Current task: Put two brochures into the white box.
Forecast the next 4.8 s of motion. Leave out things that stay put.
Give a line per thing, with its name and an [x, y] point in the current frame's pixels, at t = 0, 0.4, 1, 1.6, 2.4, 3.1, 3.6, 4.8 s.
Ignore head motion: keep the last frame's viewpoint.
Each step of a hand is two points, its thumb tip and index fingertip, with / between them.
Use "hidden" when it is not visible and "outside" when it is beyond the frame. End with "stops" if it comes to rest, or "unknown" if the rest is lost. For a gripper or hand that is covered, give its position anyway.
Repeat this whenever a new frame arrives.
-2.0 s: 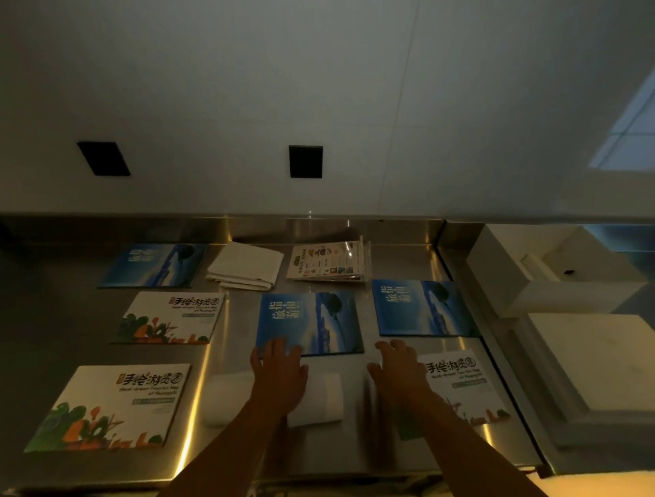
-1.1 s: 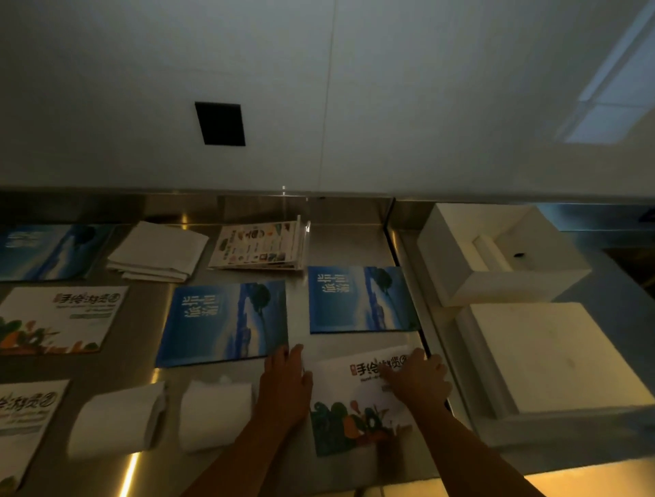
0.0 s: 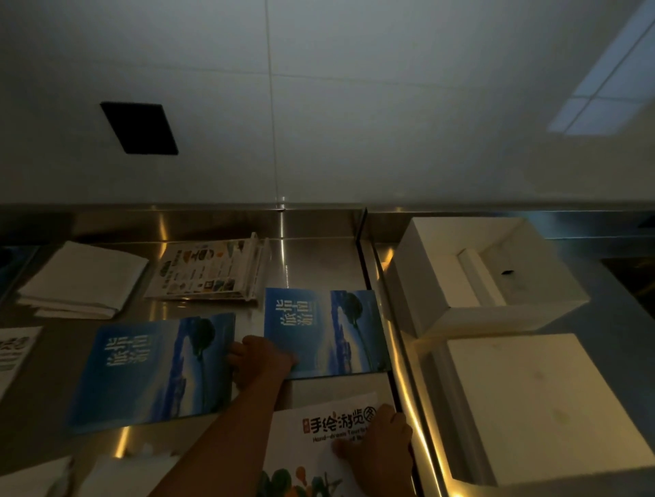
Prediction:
white illustrated tourist map brochure: [325, 456] [330, 455] [323, 458] [472, 423] outside outside [592, 259] [475, 259]
blue travel guide brochure: [325, 332] [330, 330] [329, 331] [310, 288] [493, 278] [507, 251] [469, 258] [470, 297]
left hand: [298, 360]/[251, 345] [295, 357]/[265, 343] [294, 350]/[280, 335] [262, 318]/[253, 285] [467, 307]/[449, 276] [499, 274]/[476, 250] [480, 272]/[456, 260] [463, 209]/[452, 200]
right hand: [330, 436]/[375, 406] [336, 436]/[372, 409] [346, 441]/[369, 418] [528, 383]/[526, 389] outside outside [623, 228]/[620, 235] [502, 230]/[501, 234]

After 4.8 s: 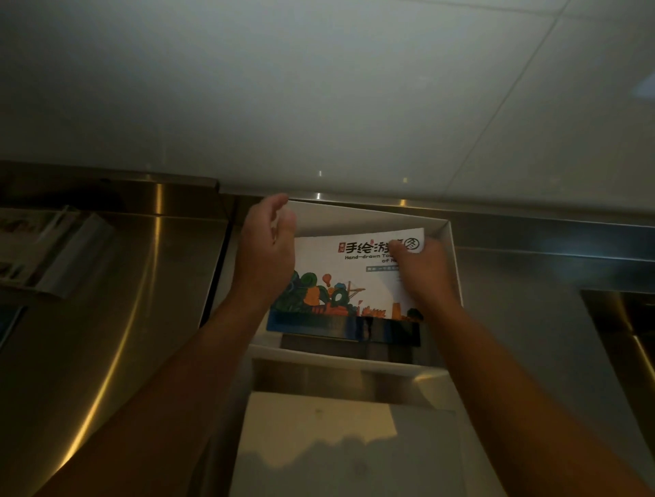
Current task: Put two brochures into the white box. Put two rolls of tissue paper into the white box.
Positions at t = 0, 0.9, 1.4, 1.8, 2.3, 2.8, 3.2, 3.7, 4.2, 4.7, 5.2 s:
white illustrated tourist map brochure: [350, 277] [338, 287] [345, 284] stops
white tissue roll: outside outside outside outside outside outside outside outside outside outside [380, 467]
white tissue roll: outside outside outside outside outside outside outside outside outside outside [166, 369]
left hand: [286, 209]/[288, 191] [213, 333]/[210, 297] [36, 395]/[45, 355] outside outside outside outside outside outside outside/[23, 486] [121, 365]/[109, 335]
right hand: [394, 242]/[400, 244] [369, 274]/[387, 246] [202, 432]/[221, 398] [16, 484]/[41, 445] outside outside outside outside outside outside [396, 427]/[426, 409]

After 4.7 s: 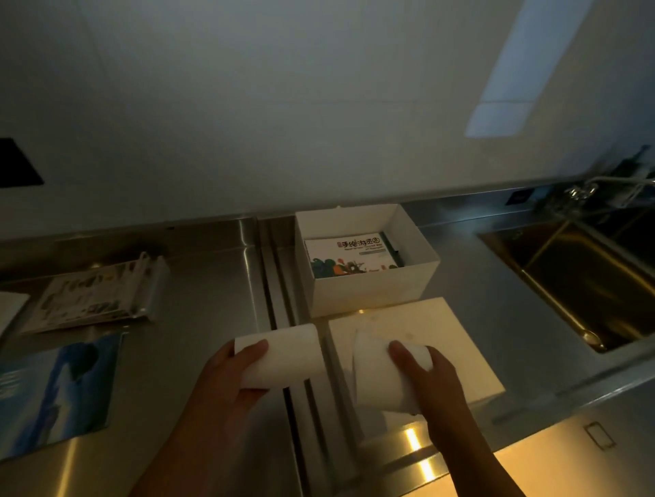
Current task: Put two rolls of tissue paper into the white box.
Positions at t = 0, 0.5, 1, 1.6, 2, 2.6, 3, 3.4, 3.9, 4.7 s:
white tissue roll: [390, 374] [422, 272] [402, 220] [360, 270] [353, 284] [362, 275] [377, 265] stops
white tissue roll: [279, 357] [303, 277] [347, 226] [343, 223] [336, 228] [347, 232] [361, 246] [386, 243] [395, 262] [396, 268]
left hand: [266, 345]/[263, 336] [290, 269]/[282, 254] [336, 220]/[319, 210] [330, 219]/[318, 210] [326, 225]/[313, 215] [337, 231]/[326, 220] [351, 242]/[335, 229] [345, 242]/[331, 228] [356, 240]/[347, 228] [359, 239]/[351, 228]
right hand: [389, 344]/[400, 345] [421, 258]/[429, 257] [396, 215]/[404, 209] [365, 271]/[355, 266] [362, 285]/[357, 286] [369, 275]/[359, 266] [368, 247]/[362, 239] [392, 237]/[385, 225] [394, 267]/[383, 257] [404, 273]/[388, 267]

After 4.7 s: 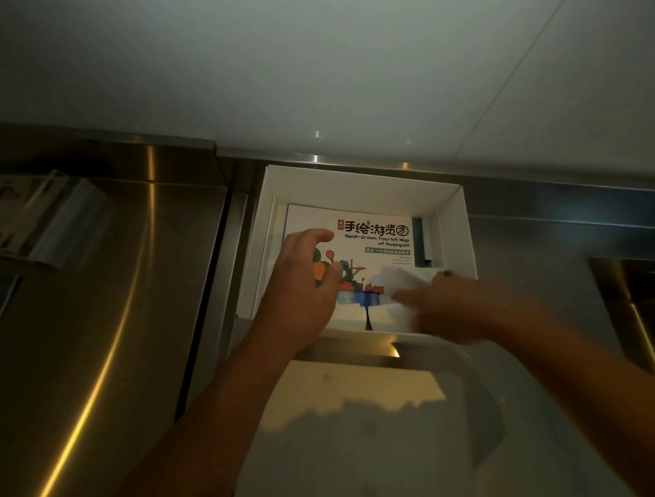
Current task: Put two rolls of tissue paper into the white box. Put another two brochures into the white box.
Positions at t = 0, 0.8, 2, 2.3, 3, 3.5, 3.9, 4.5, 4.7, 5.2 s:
white tissue roll: [401, 305] [411, 305] [413, 286] stops
blue travel guide brochure: outside outside outside outside outside outside outside outside [2, 326] [20, 323]
left hand: [338, 257]/[334, 229] [342, 274]/[338, 245] outside outside outside outside outside outside outside outside
right hand: [410, 322]/[392, 295] [410, 301]/[393, 254] [55, 382]/[108, 301] outside outside outside outside outside outside/[2, 329] outside/[15, 336]

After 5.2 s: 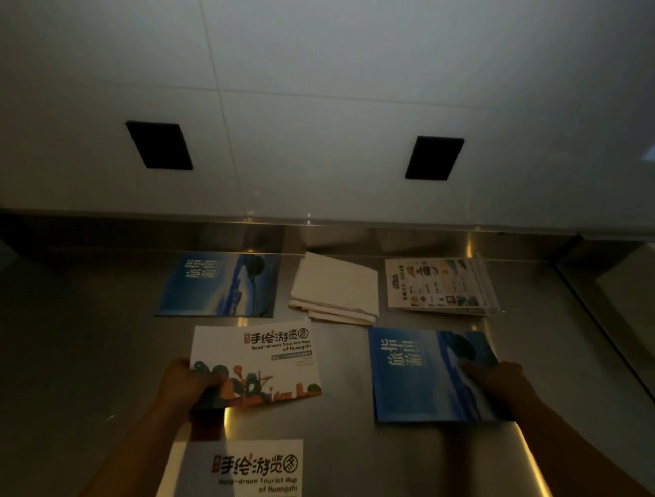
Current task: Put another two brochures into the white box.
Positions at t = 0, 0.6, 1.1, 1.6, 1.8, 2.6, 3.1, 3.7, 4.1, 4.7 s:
blue travel guide brochure: [435, 375] [472, 393] [594, 397] outside outside outside outside outside outside outside
white illustrated tourist map brochure: [255, 364] [283, 368] [375, 366] [459, 364] [481, 373] [654, 390] outside outside outside outside
left hand: [225, 379]/[207, 370] [235, 374]/[242, 367] [340, 381]/[339, 372] [433, 378]/[430, 368] [460, 382]/[450, 363] outside/[644, 396] outside outside outside outside
right hand: [455, 368]/[500, 375] [532, 370]/[534, 406] outside outside outside outside outside outside outside outside

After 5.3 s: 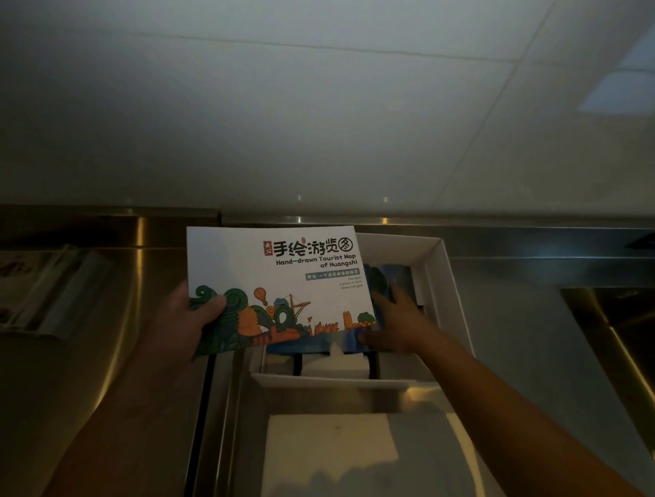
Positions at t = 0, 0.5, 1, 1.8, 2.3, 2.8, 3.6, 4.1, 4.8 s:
blue travel guide brochure: [370, 307] [405, 283] [404, 282] [405, 283] [404, 283] [400, 296] stops
white illustrated tourist map brochure: [278, 288] [318, 290] [317, 289] [322, 287] [321, 287] [307, 284] [298, 277] [307, 278] [306, 281]
left hand: [224, 296]/[226, 279] [264, 297]/[266, 282] [265, 294]/[267, 279] [270, 290]/[273, 275] [269, 290]/[269, 273] [252, 288]/[255, 272] [247, 276]/[245, 258] [255, 277]/[253, 262] [256, 280]/[255, 262]
right hand: [358, 336]/[368, 282] [359, 345]/[374, 287] [379, 353]/[365, 295] [391, 335]/[368, 302] [406, 326]/[373, 302] [398, 369]/[367, 342] [391, 356]/[377, 346] [397, 367]/[385, 357] [397, 362]/[385, 356]

